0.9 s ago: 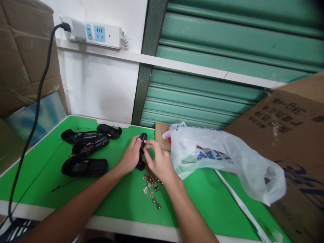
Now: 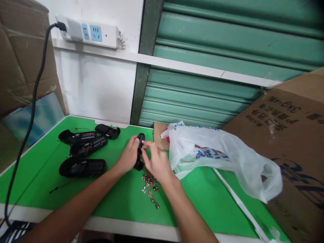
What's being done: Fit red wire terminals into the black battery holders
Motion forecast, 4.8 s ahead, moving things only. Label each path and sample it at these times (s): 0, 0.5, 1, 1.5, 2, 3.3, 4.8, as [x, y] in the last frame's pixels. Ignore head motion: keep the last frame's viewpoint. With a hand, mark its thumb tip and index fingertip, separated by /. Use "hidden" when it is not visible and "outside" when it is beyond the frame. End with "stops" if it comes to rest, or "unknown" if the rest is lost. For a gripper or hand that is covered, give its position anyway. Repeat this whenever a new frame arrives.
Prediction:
black battery holder: [140, 151] [139, 151] [139, 150] [139, 148] [140, 146] [142, 149] [126, 134]
left hand: [139, 137]/[143, 138] [136, 138]/[141, 137] [137, 135]/[140, 134] [136, 133]/[139, 132] [138, 134]/[140, 131] [143, 143]/[141, 128] [125, 132]/[120, 121]
right hand: [144, 150]/[141, 144] [143, 149]/[137, 149] [144, 147]/[140, 146] [144, 145]/[140, 147] [144, 145]/[142, 146] [145, 145]/[150, 128] [146, 141]/[146, 142]

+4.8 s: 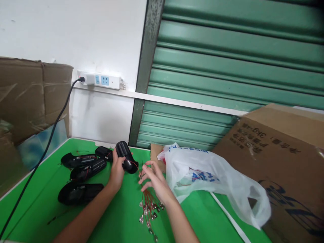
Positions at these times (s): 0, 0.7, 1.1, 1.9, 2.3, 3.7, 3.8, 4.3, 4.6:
black battery holder: [127, 157] [128, 161] [129, 162] [138, 181] [141, 184] [140, 173] stops
red wire with metal terminal: hidden [157, 184] [150, 182] [155, 167] [157, 163] [144, 177] stops
left hand: [126, 155]/[122, 144] [125, 152]/[125, 150] [126, 153]/[127, 150] [141, 164]/[150, 173] [145, 167]/[153, 177] [136, 162]/[146, 164] stops
right hand: [144, 165]/[145, 165] [157, 179]/[157, 181] [152, 182]/[153, 186] [157, 160]/[157, 164] [158, 160]/[157, 164] [146, 165]/[144, 168] [146, 164]/[145, 167] [145, 166]/[143, 167] [145, 167]/[142, 168]

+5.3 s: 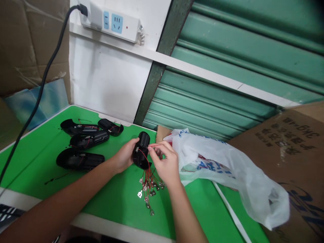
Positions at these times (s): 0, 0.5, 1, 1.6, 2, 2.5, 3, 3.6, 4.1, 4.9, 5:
left hand: [140, 139]/[148, 145] [141, 138]/[145, 146] [142, 138]/[143, 147] [142, 138]/[145, 146] [142, 139]/[144, 144] [141, 140]/[145, 141] [140, 139]/[144, 139] [139, 138]/[142, 142] [141, 138]/[144, 139] stops

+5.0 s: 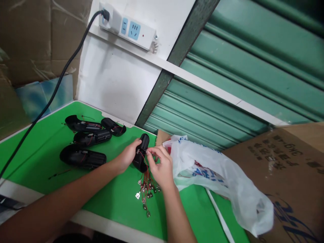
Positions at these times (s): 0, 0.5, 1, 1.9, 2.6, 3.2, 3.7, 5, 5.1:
right hand: [149, 152]/[146, 153] [151, 152]/[148, 153] [150, 154]/[147, 154] [149, 154]/[146, 154] [148, 153]/[144, 154] [150, 151]/[146, 151] [147, 150]/[142, 151] [147, 154]/[143, 158] [147, 155]/[143, 159]

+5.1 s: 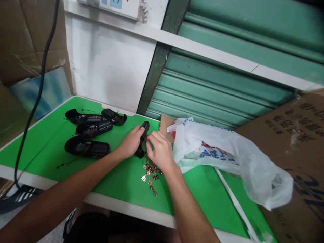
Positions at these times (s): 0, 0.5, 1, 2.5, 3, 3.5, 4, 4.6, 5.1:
left hand: [144, 128]/[146, 134] [147, 128]/[150, 130] [150, 125]/[153, 122] [148, 124]/[149, 126] [143, 127]/[142, 118] [142, 127]/[143, 119] [142, 127]/[144, 120] [143, 128]/[146, 120] [143, 130]/[148, 125]
right hand: [149, 140]/[145, 145] [149, 140]/[145, 143] [152, 135]/[148, 138] [150, 136]/[149, 136] [150, 139]/[147, 140] [151, 138]/[148, 140] [150, 138]/[147, 140] [150, 139]/[148, 141] [150, 142]/[147, 143]

